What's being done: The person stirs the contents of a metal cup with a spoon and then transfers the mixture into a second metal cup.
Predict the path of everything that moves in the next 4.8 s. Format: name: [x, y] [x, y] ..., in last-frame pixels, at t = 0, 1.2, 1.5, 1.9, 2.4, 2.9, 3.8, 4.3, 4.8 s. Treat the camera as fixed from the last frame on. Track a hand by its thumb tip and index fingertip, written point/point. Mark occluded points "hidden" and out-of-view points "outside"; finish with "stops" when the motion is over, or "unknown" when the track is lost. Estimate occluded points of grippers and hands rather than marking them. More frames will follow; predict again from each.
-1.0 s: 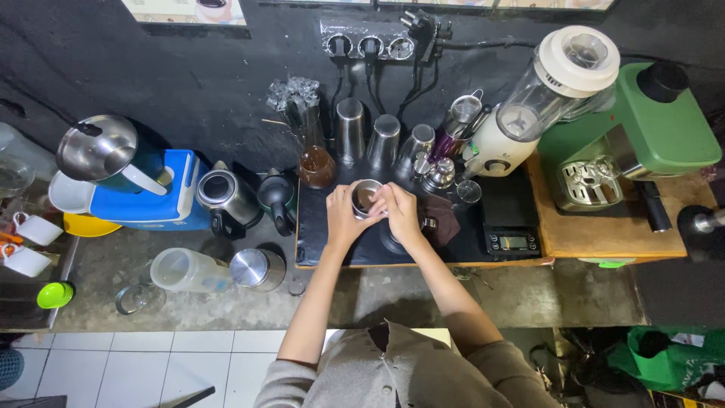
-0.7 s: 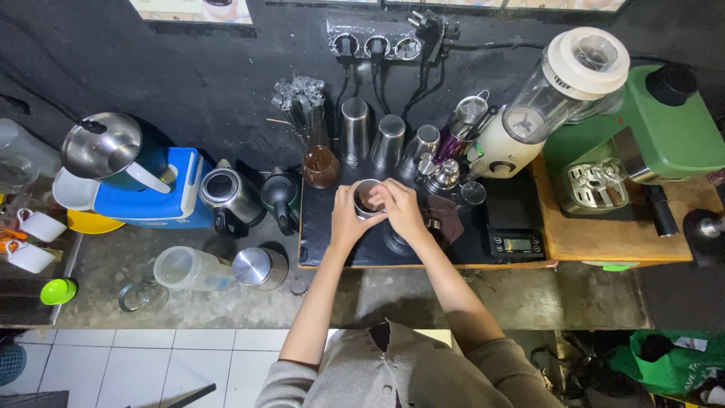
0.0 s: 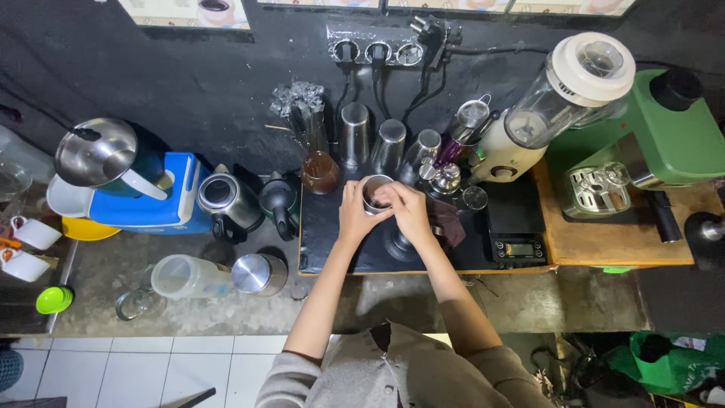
small metal spoon: [379, 198] [384, 190] [383, 191] [382, 190] [386, 188] stops
right hand: [388, 188]/[382, 190] [396, 179]/[386, 194] [394, 180]/[384, 190] [389, 182]/[380, 194] [400, 173]/[393, 187] [393, 177]/[385, 191] [364, 177]/[365, 175] [396, 147]/[395, 159] [400, 162]/[393, 161]

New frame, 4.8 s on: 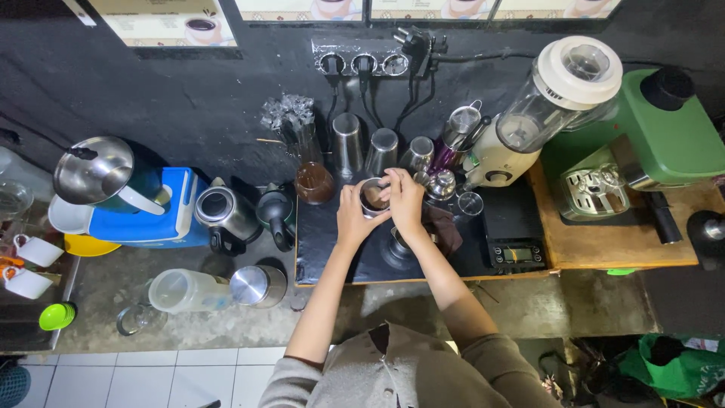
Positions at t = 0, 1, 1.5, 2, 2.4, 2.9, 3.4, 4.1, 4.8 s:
left hand: [390, 212]/[366, 182] [391, 213]/[366, 182] [392, 214]/[365, 183] [393, 215]/[367, 184] [387, 213]/[365, 183] [391, 214]/[367, 185] [393, 215]/[365, 185] [387, 223]/[362, 182] [390, 226]/[359, 179]
right hand: [392, 173]/[385, 172] [385, 177]/[381, 187] [389, 177]/[384, 192] [387, 180]/[382, 191] [367, 191]/[368, 193] [378, 167]/[383, 175] [380, 177]/[377, 180] [382, 180]/[381, 183] [386, 177]/[385, 181]

